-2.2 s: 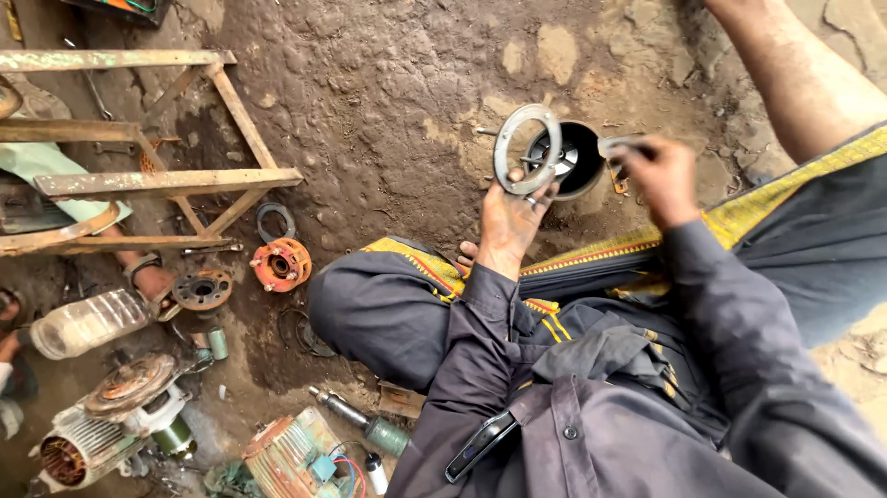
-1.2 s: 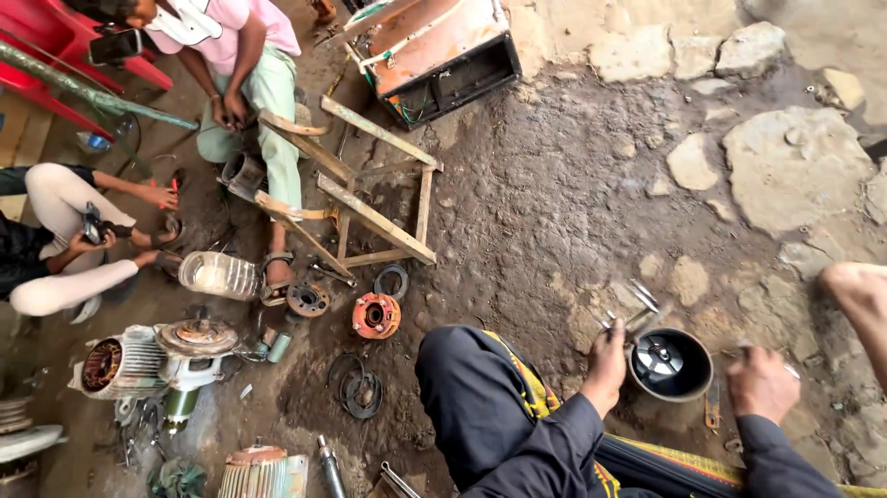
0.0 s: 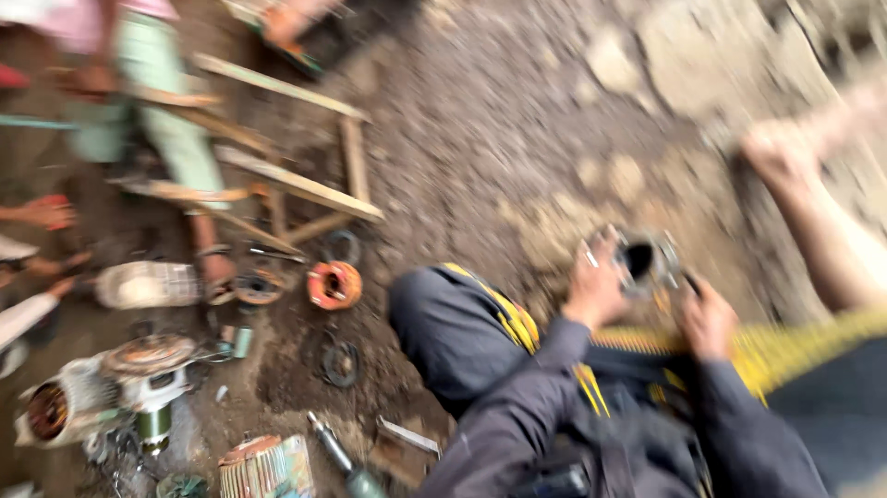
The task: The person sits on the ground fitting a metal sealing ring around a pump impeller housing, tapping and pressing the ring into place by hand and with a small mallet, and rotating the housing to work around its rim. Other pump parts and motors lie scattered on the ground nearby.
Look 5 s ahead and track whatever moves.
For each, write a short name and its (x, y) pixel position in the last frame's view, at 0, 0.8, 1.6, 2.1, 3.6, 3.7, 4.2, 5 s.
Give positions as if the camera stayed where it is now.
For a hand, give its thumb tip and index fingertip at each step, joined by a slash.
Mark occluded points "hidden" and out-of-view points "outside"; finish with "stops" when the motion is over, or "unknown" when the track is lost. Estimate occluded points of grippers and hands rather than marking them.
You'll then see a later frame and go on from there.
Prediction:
small dark piece of sandpaper: (692, 284) (657, 251) (658, 258) (661, 255) (665, 262) (664, 260) (669, 288) (670, 286)
left hand: (649, 294)/(630, 263) (624, 292)/(620, 268) (637, 295)/(622, 271) (634, 299)/(619, 278) (636, 306)/(621, 290) stops
right hand: (689, 282)/(688, 262) (662, 298)/(651, 250) (664, 315)/(658, 263) (664, 326)/(663, 273) (680, 321)/(667, 270) (678, 321)/(667, 268) (670, 326)/(667, 274) (670, 332)/(671, 277)

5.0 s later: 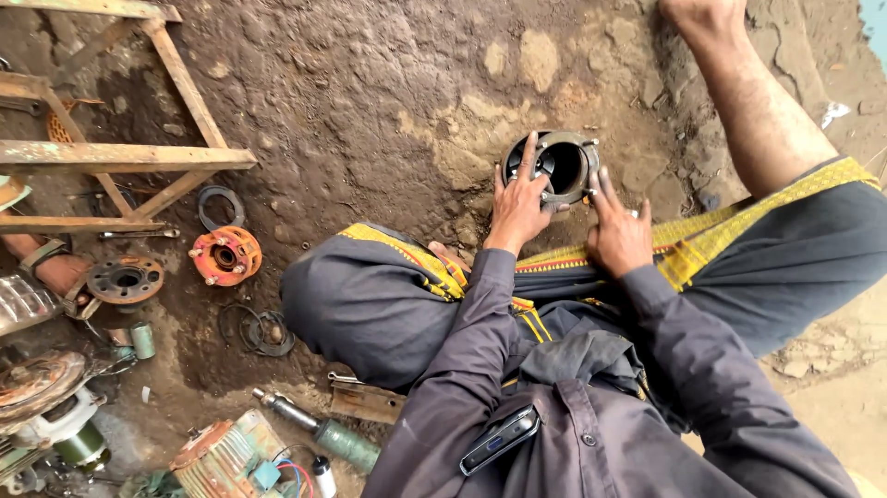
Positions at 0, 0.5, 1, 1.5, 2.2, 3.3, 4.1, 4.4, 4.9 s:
small dark piece of sandpaper: (596, 177) (592, 149) (593, 160) (593, 145) (587, 153) (577, 152) (590, 163) (589, 156) (584, 152)
right hand: (600, 226)/(597, 167) (602, 220)/(595, 160) (600, 212)/(595, 155) (597, 208)/(594, 153) (610, 218)/(586, 166) (620, 212)/(583, 161) (611, 225)/(591, 165) stops

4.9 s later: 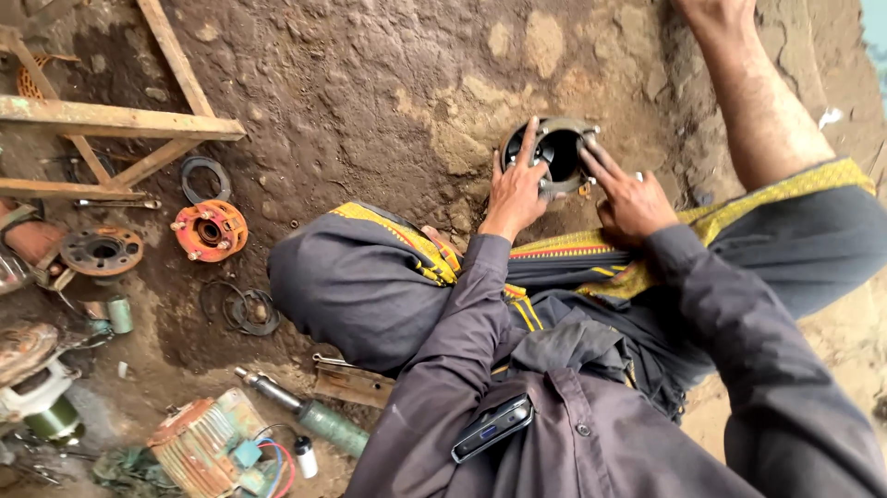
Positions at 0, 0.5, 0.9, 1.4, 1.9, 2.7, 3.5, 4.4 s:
small dark piece of sandpaper: (585, 140) (589, 145) (592, 156) (588, 138) (590, 151) (593, 163) (592, 147) (625, 180)
left hand: (562, 195)/(545, 178) (562, 193)/(544, 177) (562, 194)/(545, 179) (562, 194)/(547, 175) (560, 194)/(545, 176) (562, 188)/(548, 165) (563, 191)/(549, 169) (562, 180)/(546, 150)
right hand: (611, 211)/(587, 150) (605, 217)/(591, 154) (600, 220)/(591, 154) (595, 215)/(591, 149) (596, 221)/(591, 156) (602, 220)/(593, 161) (603, 216)/(592, 155) (632, 187)/(630, 184)

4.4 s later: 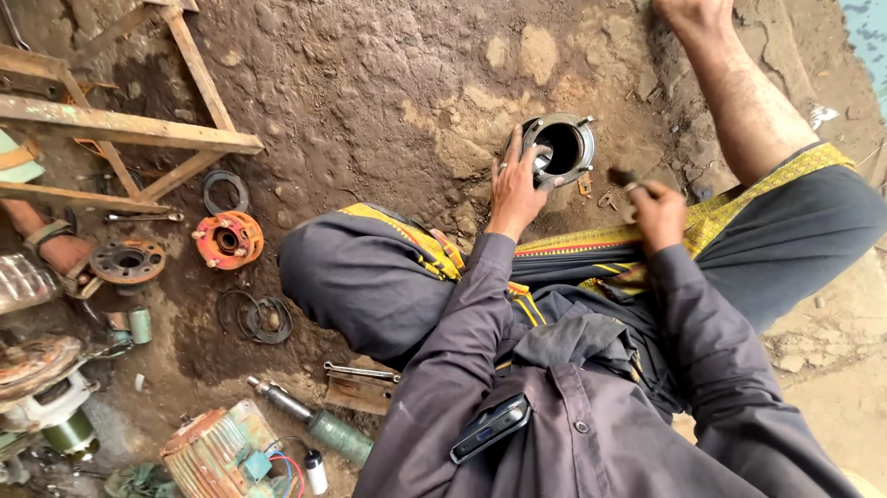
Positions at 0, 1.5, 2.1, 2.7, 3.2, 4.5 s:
grey metal ring with studs: (559, 149) (546, 162) stops
small dark piece of sandpaper: (622, 178) (592, 165) (582, 164) (578, 157) (573, 148) (578, 148)
left hand: (561, 179)/(544, 151) (559, 181)/(501, 141) (535, 181)/(512, 133) (537, 184)/(514, 136) (536, 184)/(515, 136) (539, 184)/(522, 137)
right hand: (629, 185)/(628, 183) (593, 181)/(597, 171) (596, 210)/(578, 163) (598, 217)/(582, 179) (595, 209)/(575, 155) (598, 207)/(578, 155)

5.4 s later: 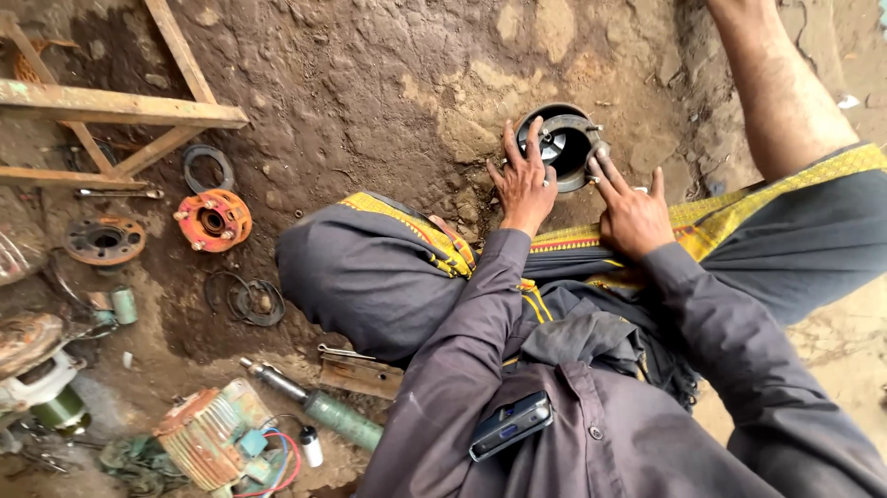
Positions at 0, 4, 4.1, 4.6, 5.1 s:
small dark piece of sandpaper: (597, 152) hidden hidden (604, 135) (604, 162)

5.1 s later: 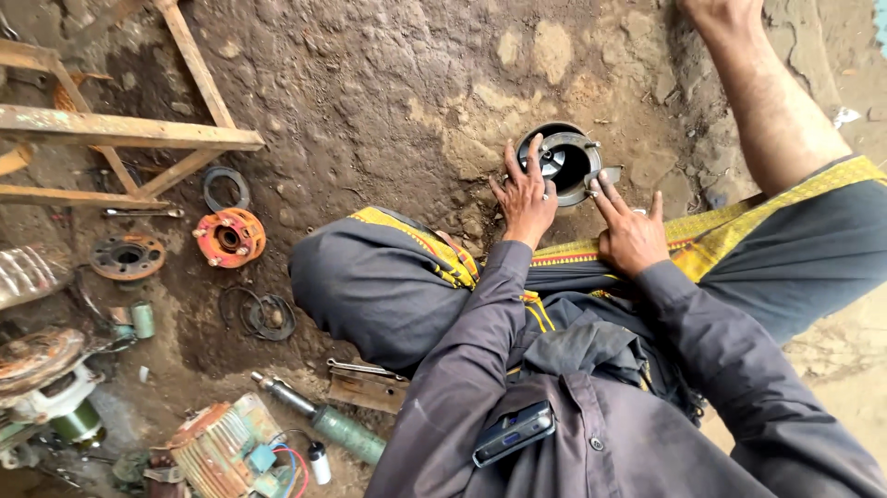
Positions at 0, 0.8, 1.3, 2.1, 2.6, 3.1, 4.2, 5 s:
small dark piece of sandpaper: (606, 177) (607, 166) (601, 153) (602, 163) (596, 151) (603, 178) (596, 155) (594, 164)

